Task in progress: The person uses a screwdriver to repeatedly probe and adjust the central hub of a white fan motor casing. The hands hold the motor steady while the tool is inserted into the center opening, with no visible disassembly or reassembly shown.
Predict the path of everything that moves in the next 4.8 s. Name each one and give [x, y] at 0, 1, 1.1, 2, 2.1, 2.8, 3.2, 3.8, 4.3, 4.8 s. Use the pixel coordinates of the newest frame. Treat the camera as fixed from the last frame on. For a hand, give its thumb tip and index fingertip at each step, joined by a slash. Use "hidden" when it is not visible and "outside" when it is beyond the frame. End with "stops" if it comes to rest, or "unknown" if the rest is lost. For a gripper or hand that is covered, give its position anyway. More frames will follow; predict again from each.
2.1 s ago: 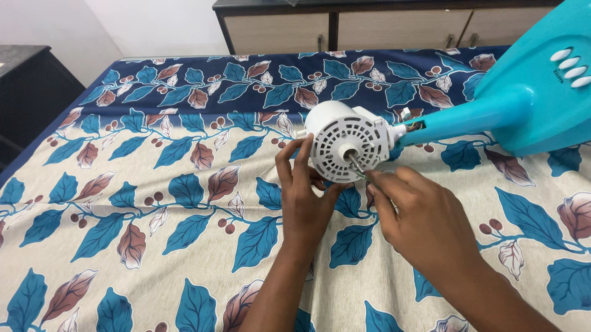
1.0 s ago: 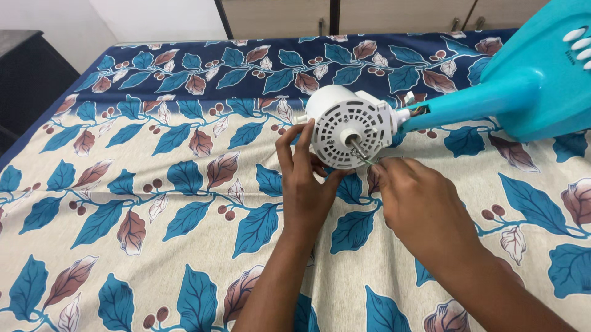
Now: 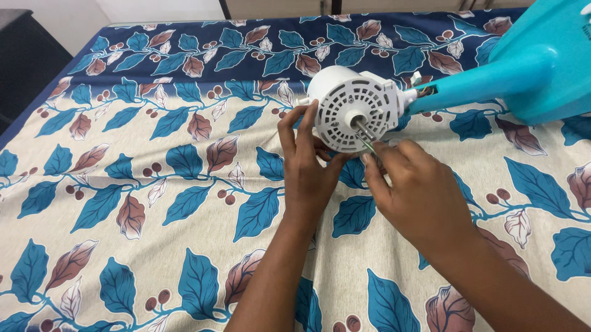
green-handled screwdriver: [373, 150] [374, 147] [371, 142] [383, 174] [384, 167] [388, 169] [388, 166] [388, 151] [382, 159] [384, 152]
right hand: [372, 163]/[378, 152] [380, 162]/[379, 150] [388, 165]/[376, 145] [374, 177]/[374, 158] [376, 173]/[379, 154] [382, 170]/[376, 157] [385, 171]/[380, 154] [393, 164]/[403, 145] [375, 168]/[379, 147] [375, 158]/[378, 140]

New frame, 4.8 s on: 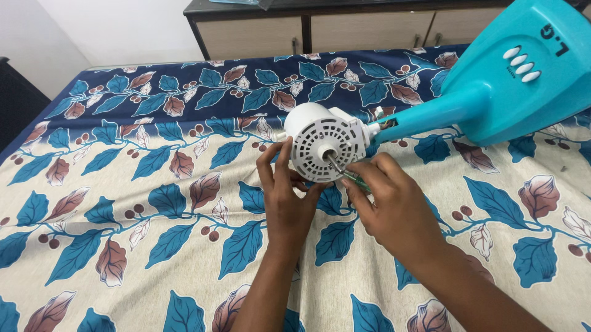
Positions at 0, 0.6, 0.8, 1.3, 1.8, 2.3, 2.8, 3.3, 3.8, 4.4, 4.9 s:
green-handled screwdriver: [356, 181] [352, 178] [355, 176] [346, 174] [355, 176] [348, 172] [350, 171] [347, 170] [348, 174] [348, 177] [351, 180]

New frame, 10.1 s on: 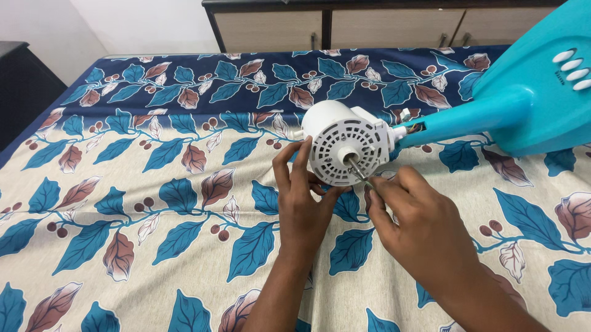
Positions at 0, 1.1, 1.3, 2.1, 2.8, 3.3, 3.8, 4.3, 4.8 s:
green-handled screwdriver: [371, 185] [367, 183] [368, 183] [381, 196] [372, 190] [372, 188] [372, 189] [369, 186] [367, 186]

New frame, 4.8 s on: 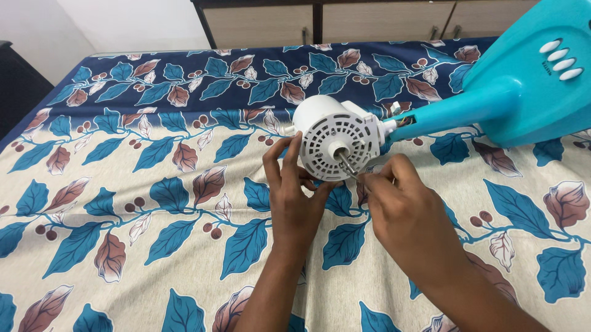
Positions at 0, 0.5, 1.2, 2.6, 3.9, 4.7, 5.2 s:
green-handled screwdriver: [359, 179] [371, 189] [363, 183] [360, 182] [369, 187] [371, 186] [370, 214]
right hand: [369, 195]/[364, 178] [364, 197]/[369, 189] [362, 194]/[365, 185] [360, 196]/[364, 180] [362, 193]/[367, 184] [363, 189]/[366, 177] [347, 189]/[358, 185]

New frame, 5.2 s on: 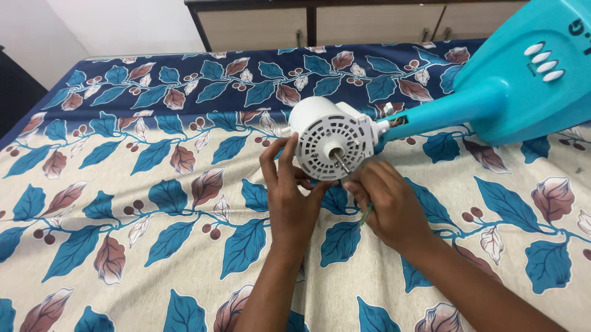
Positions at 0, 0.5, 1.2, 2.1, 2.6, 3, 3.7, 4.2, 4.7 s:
green-handled screwdriver: [367, 211] [365, 199] [364, 197] [376, 195] [375, 195] [373, 193] [380, 199] [381, 198] [381, 180]
right hand: [344, 187]/[355, 183] [341, 175]/[349, 167] [340, 174]/[349, 166] [381, 205]/[379, 193] [382, 201]/[375, 189] [379, 201]/[372, 188] [375, 206]/[366, 190] [374, 204]/[364, 186] [378, 190]/[370, 173]

